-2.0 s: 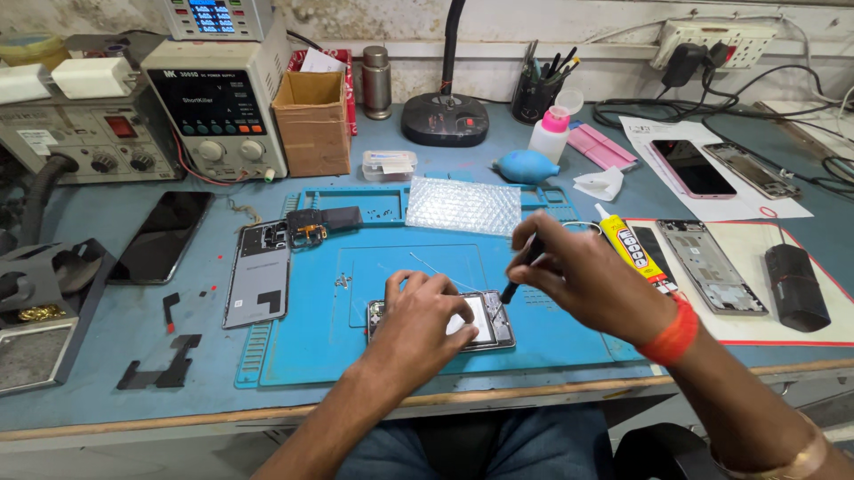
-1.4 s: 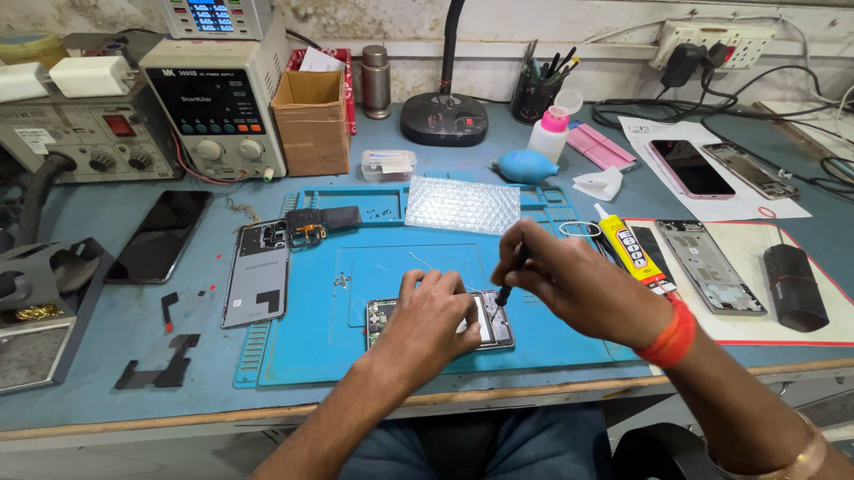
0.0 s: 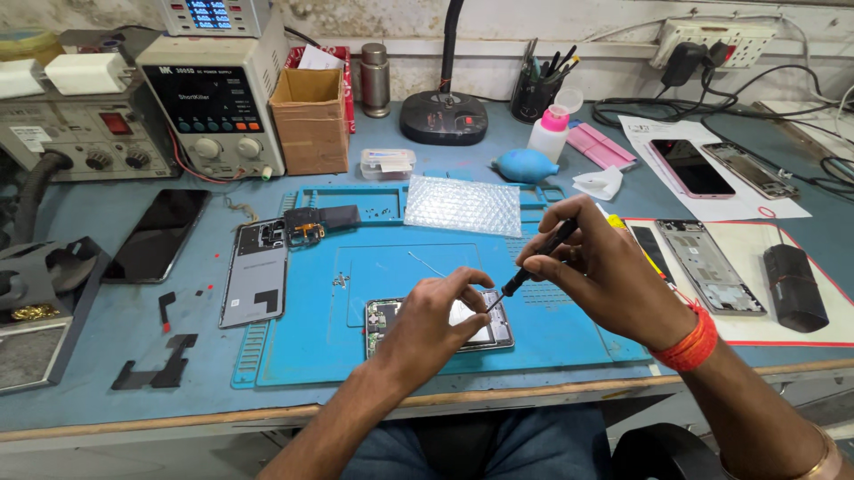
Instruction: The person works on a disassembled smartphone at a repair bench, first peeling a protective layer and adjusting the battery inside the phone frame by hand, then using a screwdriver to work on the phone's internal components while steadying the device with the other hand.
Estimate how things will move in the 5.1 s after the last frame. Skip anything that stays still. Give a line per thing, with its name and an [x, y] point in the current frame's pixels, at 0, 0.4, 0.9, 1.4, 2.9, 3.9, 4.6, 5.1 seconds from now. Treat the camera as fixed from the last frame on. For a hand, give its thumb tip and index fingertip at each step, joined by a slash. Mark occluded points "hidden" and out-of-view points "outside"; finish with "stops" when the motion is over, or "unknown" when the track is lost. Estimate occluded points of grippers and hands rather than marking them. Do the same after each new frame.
black precision screwdriver: [532, 261] [531, 256] [518, 260] [515, 258] [503, 262] [505, 259] [501, 264] [526, 236]
left hand: [488, 321]/[489, 286] [483, 313]/[492, 275] [459, 324]/[493, 271] [458, 326]/[491, 274] [333, 273]/[335, 262] [347, 253]/[341, 245] [468, 304]/[477, 267] [477, 292]/[480, 261]
right hand: [535, 262]/[552, 231] [531, 257]/[544, 223] [511, 264]/[524, 232] [509, 263]/[521, 228] [503, 262]/[500, 238] [494, 262]/[503, 236] [497, 265]/[503, 237] [527, 234]/[540, 203]

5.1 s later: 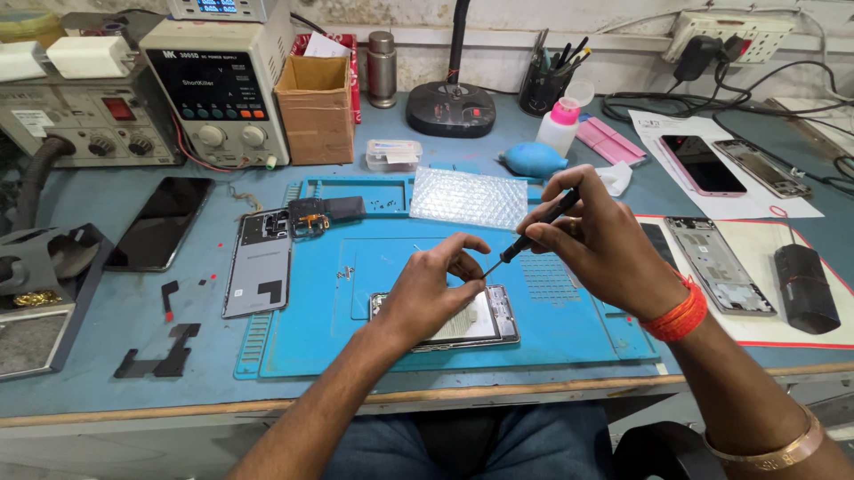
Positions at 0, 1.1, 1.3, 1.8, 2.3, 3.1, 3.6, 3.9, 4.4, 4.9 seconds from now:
black precision screwdriver: [535, 229] [517, 242] stops
left hand: [483, 285]/[487, 254] [471, 291]/[495, 253] [464, 286]/[491, 247] [346, 251]/[361, 239] [349, 272]/[345, 264] [341, 270]/[332, 261] [438, 308]/[438, 302] [428, 301]/[428, 296] [437, 304]/[437, 299] [329, 275]/[330, 266]
right hand: [536, 227]/[550, 197] [516, 246]/[507, 219] [515, 239]/[529, 211] [501, 239]/[504, 219] [505, 238]/[509, 218] [508, 240]/[514, 215] [512, 240]/[520, 217] [512, 239]/[520, 216] [513, 239]/[519, 216] [513, 239]/[513, 214]

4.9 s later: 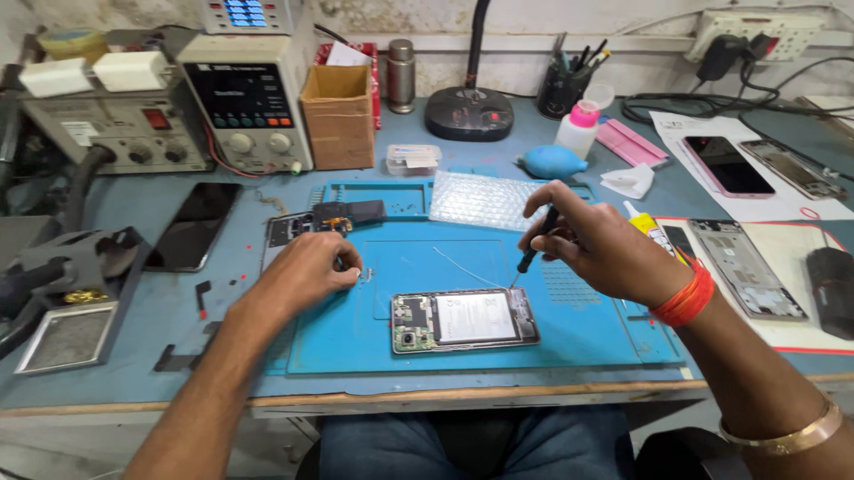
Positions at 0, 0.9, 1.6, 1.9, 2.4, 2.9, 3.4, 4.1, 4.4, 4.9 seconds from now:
black precision screwdriver: [536, 243] [541, 236] [536, 240] [535, 242] [529, 242] [530, 242] [535, 241] [551, 237] [564, 238] [559, 266]
left hand: [352, 276]/[352, 268] [357, 288]/[358, 276] [362, 292]/[352, 279] [367, 296]/[353, 284] [362, 273]/[353, 264] [436, 273]/[443, 254] [491, 299]/[500, 258] [502, 298]/[507, 252] [516, 299]/[519, 256] [508, 320]/[538, 271]
right hand: [534, 241]/[533, 216] [532, 236]/[554, 212] [529, 241]/[542, 216] [533, 243]/[535, 217] [525, 246]/[525, 217] [523, 242]/[535, 212] [522, 242]/[536, 208] [543, 237]/[560, 199] [559, 242]/[571, 204] [550, 272]/[557, 235]

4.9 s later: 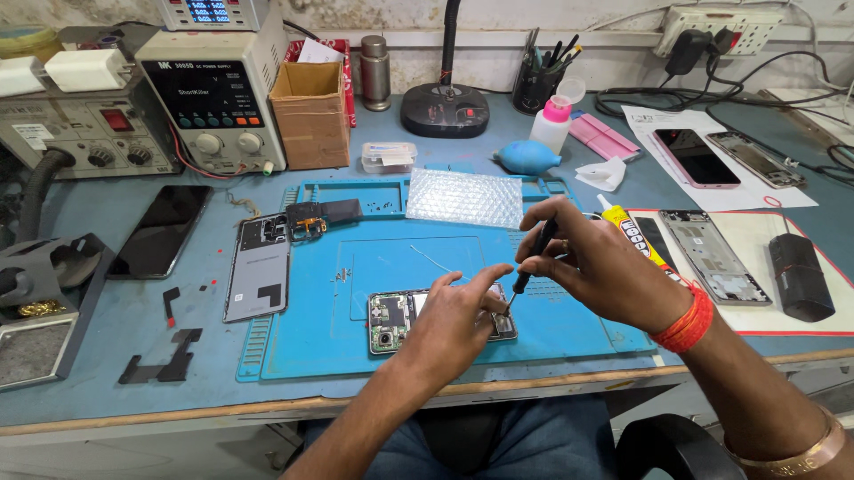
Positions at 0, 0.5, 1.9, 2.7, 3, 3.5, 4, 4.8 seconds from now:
black precision screwdriver: [534, 260] [526, 266] [528, 261] [525, 266] [526, 266] [526, 269] [526, 267] [561, 293]
left hand: [487, 316]/[514, 265] [494, 322]/[506, 275] [330, 282]/[331, 273] [344, 289]/[335, 283] [390, 284]/[386, 275] [453, 301]/[460, 277] [471, 311]/[477, 293] [482, 325]/[489, 313]
right hand: [526, 267]/[531, 230] [525, 273]/[517, 240] [527, 265]/[542, 240] [511, 270]/[512, 244] [513, 270]/[519, 241] [521, 272]/[530, 248] [515, 272]/[526, 243] [525, 309]/[534, 320]

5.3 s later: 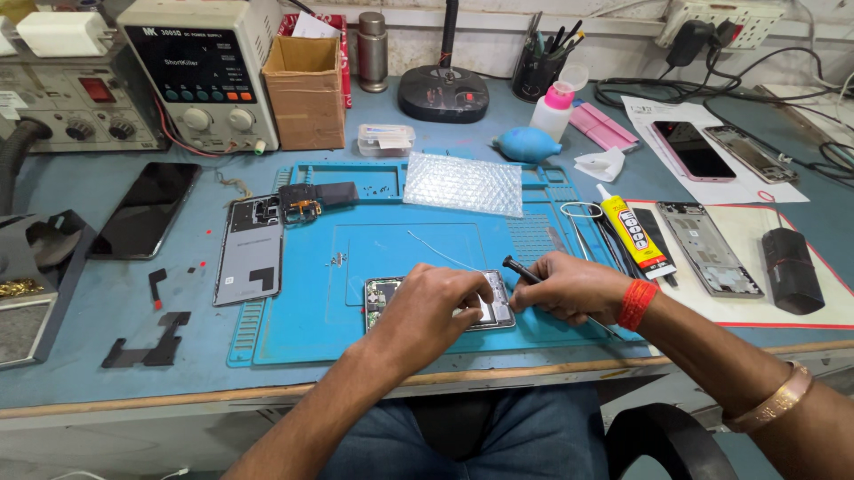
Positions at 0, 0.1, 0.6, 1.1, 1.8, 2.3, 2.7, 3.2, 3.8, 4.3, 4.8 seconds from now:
black precision screwdriver: [547, 288] [546, 288] [543, 287] [543, 288] [563, 230] [554, 234] [552, 238] [539, 273] [529, 288] [531, 266] [529, 277]
left hand: [479, 313]/[488, 301] [477, 313]/[487, 301] [484, 312]/[492, 299] [490, 311]/[497, 294] [495, 303]/[495, 264] [498, 298]/[496, 262] [498, 300]/[498, 264] [492, 328]/[514, 285] [483, 326]/[507, 274] [407, 296]/[416, 266] [400, 352]/[385, 258]
right hand: [515, 303]/[530, 306] [515, 303]/[531, 306] [516, 302]/[528, 304] [513, 302]/[526, 307] [564, 222]/[553, 211] [548, 230]/[546, 196] [549, 241]/[548, 191] [532, 285]/[538, 234] [534, 297]/[520, 260] [538, 273]/[545, 240] [522, 285]/[517, 257]

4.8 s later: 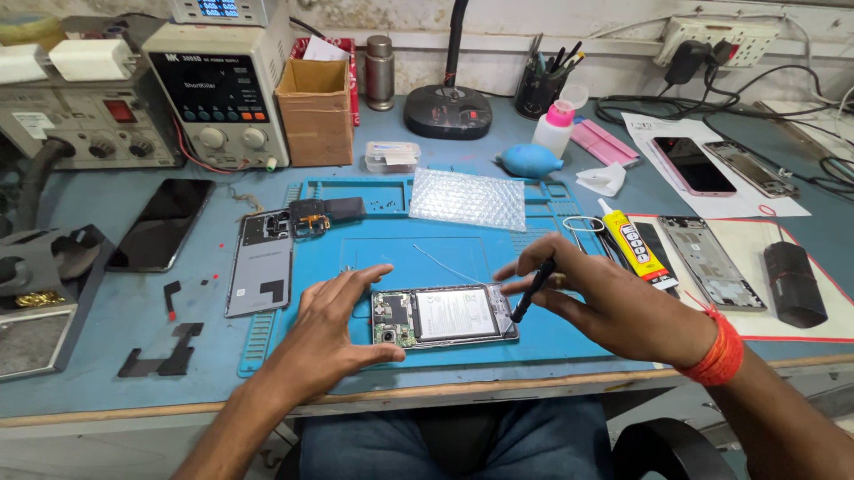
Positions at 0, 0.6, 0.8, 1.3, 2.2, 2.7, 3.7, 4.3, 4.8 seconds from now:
black precision screwdriver: [531, 291] [532, 292] [535, 287] [526, 295] [572, 244] [524, 265] hidden [513, 261] [513, 261]
thin white antenna cable: [446, 267] [446, 267] [446, 267] [446, 267] [446, 267] [446, 267] [438, 273] [439, 288] [446, 288]
left hand: [405, 364]/[391, 272] [398, 370]/[390, 271] [393, 368]/[389, 269] [388, 366]/[380, 269] [390, 357]/[390, 273] [426, 271]/[432, 247] [424, 267]/[417, 268] [421, 287]/[416, 286] [418, 293]/[414, 288]
right hand: [525, 299]/[519, 271] [524, 297]/[525, 266] [533, 296]/[553, 268] [523, 303]/[522, 276] [558, 242]/[581, 223] [538, 276]/[541, 266] [455, 288]/[454, 255] [503, 258]/[495, 251] [530, 300]/[510, 290]

